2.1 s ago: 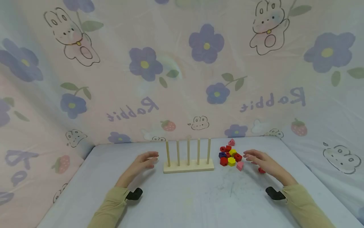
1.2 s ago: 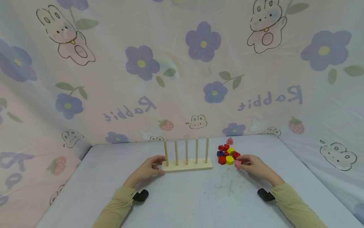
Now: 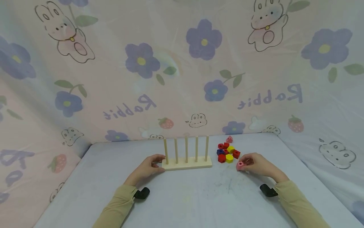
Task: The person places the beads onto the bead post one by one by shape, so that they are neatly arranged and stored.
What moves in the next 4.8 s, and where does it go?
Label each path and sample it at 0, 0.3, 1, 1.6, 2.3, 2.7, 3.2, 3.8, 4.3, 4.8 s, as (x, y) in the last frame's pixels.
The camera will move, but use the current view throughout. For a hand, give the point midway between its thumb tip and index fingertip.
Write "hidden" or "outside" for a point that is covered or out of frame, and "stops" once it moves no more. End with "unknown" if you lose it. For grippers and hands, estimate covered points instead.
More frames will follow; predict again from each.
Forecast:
pink triangular bead: (240, 166) (237, 154) (189, 131) (164, 137) (164, 140) (166, 146) (167, 158) (167, 162) stops
right hand: (242, 167) (239, 155) (191, 132) (165, 137) (166, 141) (168, 145) (170, 158) (172, 161) (176, 156) (191, 159)

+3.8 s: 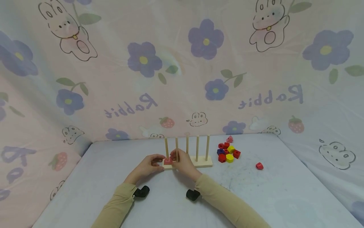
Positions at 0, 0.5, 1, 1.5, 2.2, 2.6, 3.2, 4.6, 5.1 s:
pink triangular bead: (230, 139) (230, 139) (230, 139) (230, 139) (230, 139) (230, 139) (229, 140) (237, 141) (242, 138)
right hand: (173, 161) (177, 155) (192, 158) (227, 147) (238, 138) (236, 138) (232, 139) (238, 141) (242, 139)

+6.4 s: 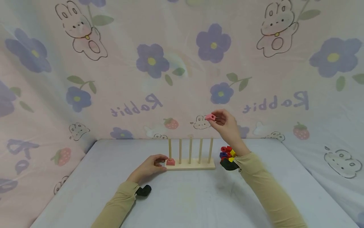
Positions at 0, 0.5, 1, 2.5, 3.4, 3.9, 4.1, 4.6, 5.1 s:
pink triangular bead: (210, 117) (180, 128) (170, 137) (170, 155) (171, 159) stops
right hand: (212, 118) (181, 129) (170, 137) (173, 156) (180, 160) (194, 164) (204, 163) (225, 161) (229, 159)

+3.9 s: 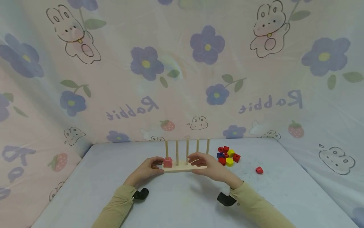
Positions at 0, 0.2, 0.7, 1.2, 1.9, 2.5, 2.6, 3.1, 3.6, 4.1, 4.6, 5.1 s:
red hexagonal bead: (222, 161) (222, 161) (222, 161) (222, 161) (222, 161) (222, 162) (222, 162) (223, 163) (223, 164) (223, 159) (221, 135) (199, 125)
right hand: (191, 165) (201, 165) (222, 162) (226, 159) (223, 161) (223, 163) (224, 163) (225, 165) (224, 165) (225, 161) (222, 137) (200, 125)

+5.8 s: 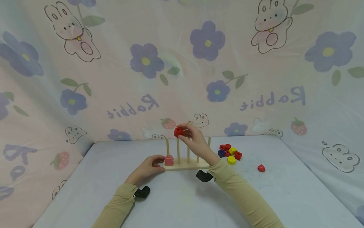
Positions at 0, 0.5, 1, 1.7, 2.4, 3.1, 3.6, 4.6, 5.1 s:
red hexagonal bead: (179, 132) (178, 134) (178, 139) (178, 152) (178, 161) stops
right hand: (179, 132) (178, 134) (178, 140) (181, 152) (184, 158) (204, 153) (232, 141) (233, 157) (232, 160)

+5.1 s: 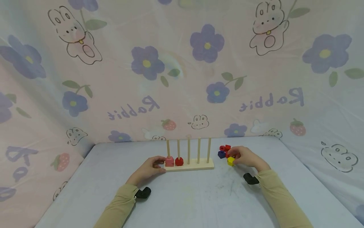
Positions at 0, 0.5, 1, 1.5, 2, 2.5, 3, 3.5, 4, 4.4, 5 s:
yellow hexagonal bead: (231, 161) (230, 161) (230, 161) (231, 163) (230, 159) (229, 154) (224, 143) (213, 127) (190, 132) (180, 135) (178, 141)
right hand: (232, 160) (231, 161) (231, 161) (232, 165) (230, 160) (230, 156) (224, 143) (212, 127) (190, 132) (180, 135) (179, 140)

